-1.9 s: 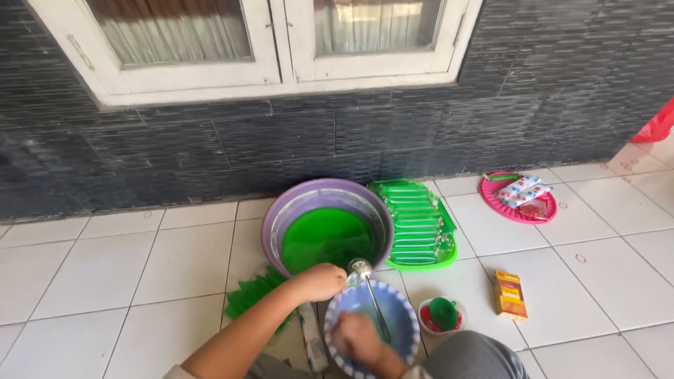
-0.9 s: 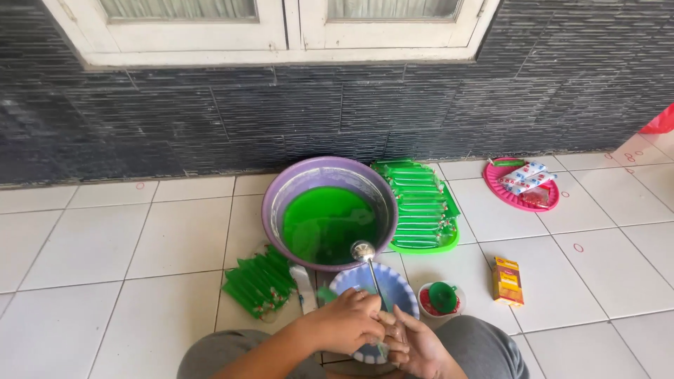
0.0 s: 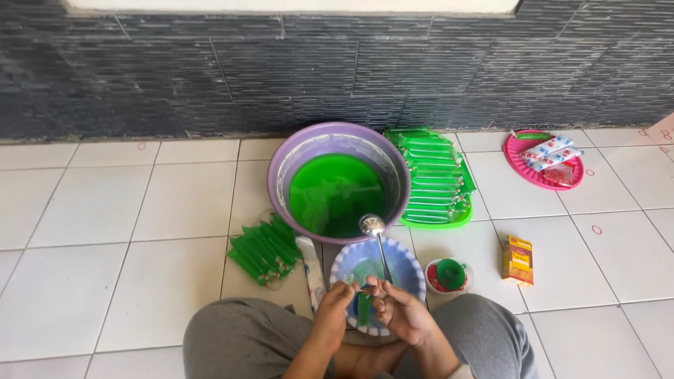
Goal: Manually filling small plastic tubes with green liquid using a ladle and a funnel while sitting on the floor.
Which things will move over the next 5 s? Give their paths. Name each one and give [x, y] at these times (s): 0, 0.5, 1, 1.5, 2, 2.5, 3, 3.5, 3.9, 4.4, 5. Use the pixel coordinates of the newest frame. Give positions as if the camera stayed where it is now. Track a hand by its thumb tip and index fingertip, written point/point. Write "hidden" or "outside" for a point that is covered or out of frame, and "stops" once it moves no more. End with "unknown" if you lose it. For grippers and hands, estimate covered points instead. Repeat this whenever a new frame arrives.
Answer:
blue plastic funnel: [367, 302] [367, 302] [367, 302] [367, 302] [367, 302] [367, 302] [367, 302] [367, 302] [367, 302] [389, 277] [382, 262]
small plastic tube: [363, 305] [367, 302] [304, 277] [265, 251] [248, 256] [245, 262] stops
small plastic tube: hidden hidden hidden hidden hidden [374, 284] [376, 285] [408, 268] [373, 263] [357, 261] [379, 290]
left hand: [352, 285]/[354, 295] [369, 292]/[371, 296] [308, 268]/[303, 257] [279, 256]/[284, 245] [289, 266]/[290, 260] [362, 291]/[363, 291] [380, 291]/[377, 281] [369, 288]/[373, 263] [370, 258]/[379, 250] [353, 256]/[364, 253] [382, 307]/[388, 288]
right hand: [385, 283]/[369, 280] [366, 297]/[365, 301] [307, 261]/[305, 257] [292, 264]/[293, 262] [376, 295]/[382, 295] [386, 283]/[387, 274] [381, 278]/[382, 278] [430, 257]/[423, 258] [379, 277]/[380, 275] [397, 281]/[400, 285] [379, 285]/[390, 277]

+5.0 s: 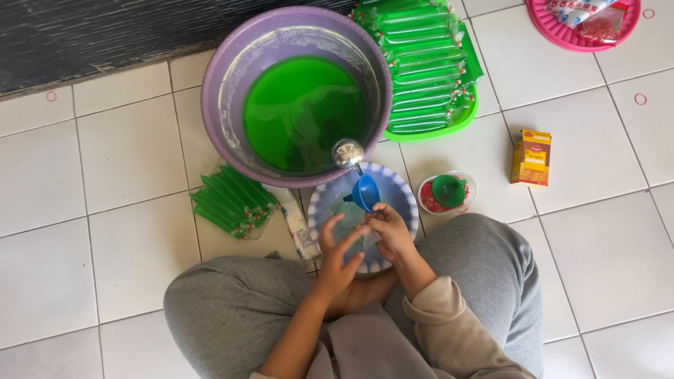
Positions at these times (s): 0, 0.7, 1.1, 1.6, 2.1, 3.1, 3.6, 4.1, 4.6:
metal ladle: [358, 168] [358, 168] [358, 168] [358, 168] [358, 168] [340, 132] [358, 134] [323, 172] [345, 122]
blue plastic funnel: [363, 194] [365, 201] [383, 205] [366, 214] [352, 212] [338, 202] [334, 189] [321, 183] [325, 178]
small plastic tube: [359, 232] [314, 199] [337, 211] [339, 217] [335, 225] hidden hidden [322, 204] [324, 205]
left hand: [364, 249]/[369, 229] [317, 204]/[322, 193] [343, 211]/[339, 204] [339, 216]/[339, 207] [346, 216]/[347, 215] [333, 206]/[330, 208] [331, 203]/[328, 201] [326, 195]/[321, 194] [328, 196]/[323, 188]
right hand: [362, 221]/[374, 209] [364, 229]/[372, 220] [374, 224]/[386, 217] [366, 233]/[376, 222] [354, 232]/[357, 225] [380, 132]/[363, 133] [384, 120]/[372, 120] [359, 182]/[351, 187] [364, 131]/[358, 127]

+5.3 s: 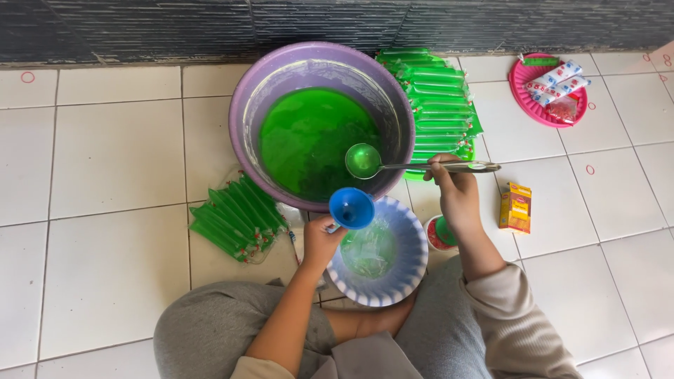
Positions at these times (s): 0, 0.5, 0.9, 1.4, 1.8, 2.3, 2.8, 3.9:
metal ladle: [398, 166] [395, 208] [398, 195] [376, 208] stops
blue plastic funnel: [351, 208] [345, 211] [342, 205] [359, 222] [382, 236] [385, 260] stops
small plastic tube: [347, 238] [347, 236] [347, 236] [355, 252] [359, 247] [363, 242] [375, 254] [357, 242]
left hand: [350, 227]/[347, 226] [346, 224]/[343, 217] [344, 223]/[343, 219] [357, 234]/[357, 236] [361, 233]/[363, 230] [355, 240]/[361, 227] [382, 247]/[386, 254] [352, 240]/[356, 240]
right hand: [436, 166]/[429, 162] [424, 232]/[421, 230] [444, 209]/[437, 208] [375, 248]/[404, 210] [388, 257]/[390, 244] [375, 239]/[369, 236] [363, 280]/[379, 214] [361, 249]/[364, 227]

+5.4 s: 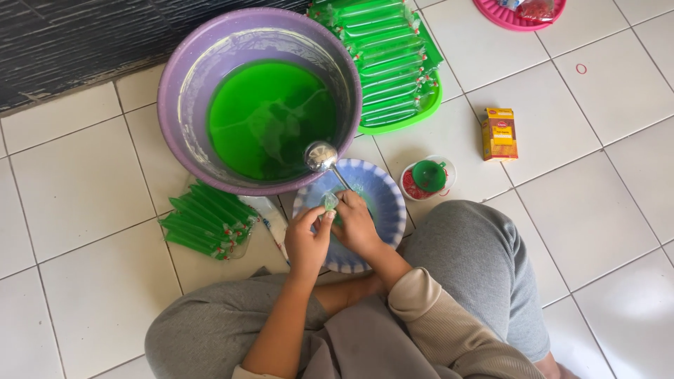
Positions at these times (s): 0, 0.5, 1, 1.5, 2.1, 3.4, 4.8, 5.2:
small plastic tube: [331, 207] [329, 208] [325, 214] [332, 217] [335, 217] [333, 222] [332, 269] [334, 162]
left hand: [330, 211]/[328, 210] [331, 211]/[338, 214] [326, 216]/[332, 218] [334, 222]/[339, 223] [337, 224]/[341, 223] [336, 225]/[342, 224] [325, 241]/[323, 257] [321, 160]/[319, 169]
right hand: [324, 218]/[328, 207] [408, 190]/[407, 183] [415, 182]/[414, 177] [421, 182]/[422, 179] [425, 176]/[431, 180] [427, 180]/[426, 178] [393, 282]/[397, 275] [284, 256]/[291, 237]

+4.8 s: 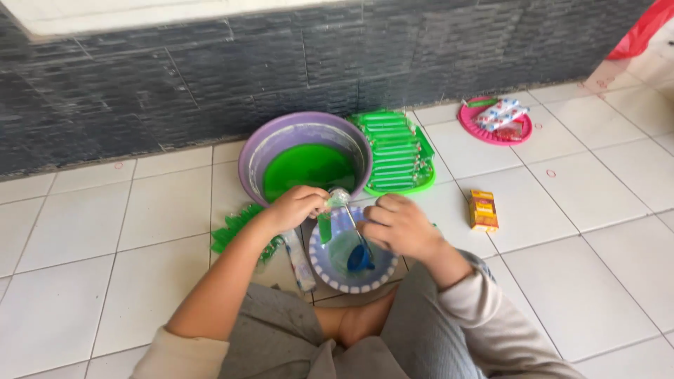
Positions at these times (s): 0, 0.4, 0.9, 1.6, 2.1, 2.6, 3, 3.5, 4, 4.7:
small plastic tube: [325, 221] [342, 174] [340, 223] [362, 211] [349, 211] [325, 206] [294, 201] [294, 162] [301, 157] [289, 162]
left hand: [324, 201]/[321, 211] [330, 162]/[328, 169] [333, 188]/[334, 197] [342, 204]/[343, 209] [346, 235]/[346, 240] [355, 244]/[356, 249] [336, 238]/[342, 241] [340, 230]/[344, 234] [342, 235]/[343, 234] [348, 242]/[347, 238]
right hand: [361, 229]/[366, 230] [297, 222]/[304, 206] [342, 200]/[341, 191] [354, 222]/[343, 211] [357, 236]/[357, 239] [354, 248]/[357, 250] [360, 239]/[361, 246] [356, 238]/[350, 233] [349, 241]/[349, 240] [350, 234]/[349, 240]

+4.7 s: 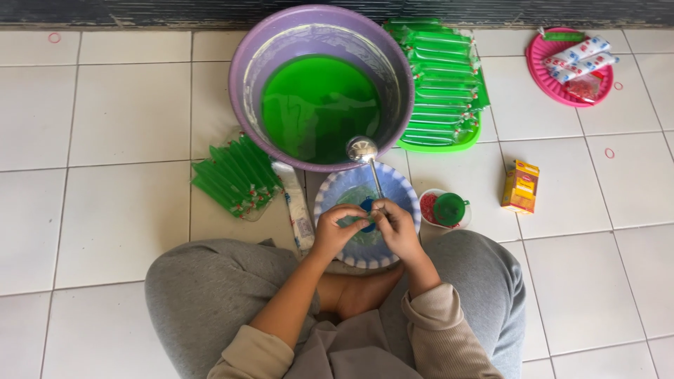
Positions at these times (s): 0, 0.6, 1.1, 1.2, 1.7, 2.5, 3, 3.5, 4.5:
blue plastic funnel: [369, 213] [369, 213] [369, 213] [369, 213] [369, 213] [369, 213] [369, 213] [369, 213] [400, 202]
small plastic tube: [364, 221] [173, 199] [209, 175] [189, 183] [189, 183] [213, 187] stops
small plastic tube: hidden hidden hidden hidden hidden [360, 221] [355, 207] [357, 213] [355, 208]
left hand: [368, 218]/[368, 213] [302, 209]/[320, 196] [252, 190]/[270, 175] [265, 199]/[274, 181] [237, 192]/[242, 189] [265, 170]/[255, 188] [292, 185]/[288, 200] [346, 193]/[356, 188] [366, 214]/[358, 205]
right hand: [373, 209]/[371, 217] [345, 219]/[346, 207] [377, 202]/[378, 202] [381, 205]/[381, 206] [353, 209]/[355, 206] [351, 208]/[356, 210] [354, 195]/[350, 202] [362, 221]/[358, 228] [411, 206]/[416, 220]

